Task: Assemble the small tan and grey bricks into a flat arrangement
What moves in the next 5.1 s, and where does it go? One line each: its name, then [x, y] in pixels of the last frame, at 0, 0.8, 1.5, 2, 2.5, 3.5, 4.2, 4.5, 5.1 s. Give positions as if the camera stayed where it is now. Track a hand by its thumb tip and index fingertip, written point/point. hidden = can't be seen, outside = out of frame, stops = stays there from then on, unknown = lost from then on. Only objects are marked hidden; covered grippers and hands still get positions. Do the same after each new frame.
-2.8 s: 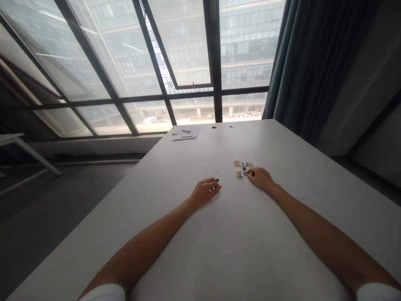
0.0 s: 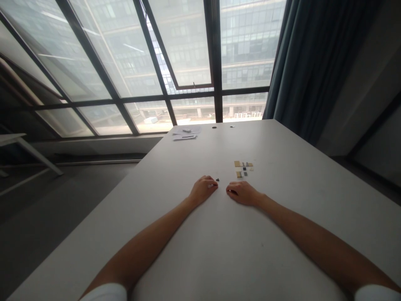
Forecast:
left hand: [217, 186]/[218, 187] [221, 191]/[223, 190] stops

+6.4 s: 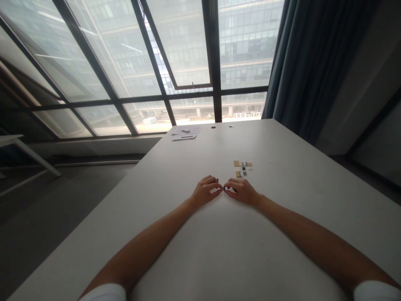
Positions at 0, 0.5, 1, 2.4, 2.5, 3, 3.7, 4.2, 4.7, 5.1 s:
small dark grey brick: [224, 189] [229, 178] [246, 163] [249, 173] stops
left hand: [222, 190]/[223, 189] [216, 181]/[219, 181] [216, 185]/[219, 179] [215, 186]/[218, 180] [215, 186]/[218, 180] [215, 186]/[218, 180] [215, 186]/[218, 180] [215, 186]/[218, 180] [216, 186]/[218, 185] [217, 188]/[214, 185]
right hand: [226, 190]/[225, 189] [231, 180]/[230, 179] [247, 164]/[247, 162] [251, 174]/[249, 173] [251, 174]/[249, 173] [252, 173]/[249, 173] [251, 173]/[249, 173] [252, 174]/[249, 173] [251, 165]/[249, 168] [242, 170]/[241, 172]

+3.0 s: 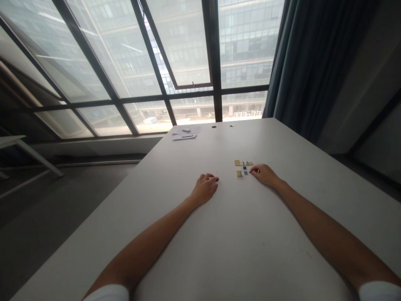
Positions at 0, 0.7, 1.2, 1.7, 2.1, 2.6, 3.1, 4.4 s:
small dark grey brick: hidden hidden hidden [217, 183] [216, 184] [218, 186] [223, 188] [225, 188]
tiny grey connector brick: hidden hidden hidden hidden [241, 169] [230, 184] [226, 187] [227, 188]
left hand: [216, 185]/[219, 179] [216, 185]/[219, 179] [216, 185]/[219, 179] [217, 185]/[219, 184] [218, 187]/[215, 184] [218, 187]/[219, 186] [223, 190]/[224, 189] [224, 190]/[224, 187]
right hand: [253, 172]/[250, 172] [252, 172]/[250, 172] [253, 173]/[250, 172] [252, 164]/[250, 167] [243, 169]/[242, 171] [231, 185]/[231, 186] [228, 187]/[226, 188] [228, 188]/[227, 190]

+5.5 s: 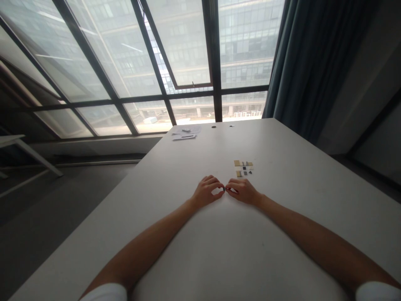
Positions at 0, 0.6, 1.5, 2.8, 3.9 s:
small dark grey brick: [224, 189] [224, 189] [251, 163] [253, 172] [253, 172]
right hand: [227, 189]/[226, 191] [227, 189]/[226, 191] [253, 163]/[252, 164] [255, 171]/[254, 173] [255, 171]/[253, 173]

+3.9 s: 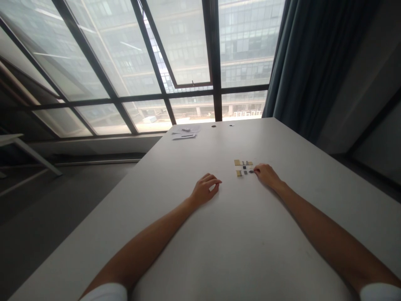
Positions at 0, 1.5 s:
left hand: [219, 184]/[223, 184] [213, 183]/[212, 174]
right hand: [255, 171]/[253, 173] [264, 167]/[264, 166]

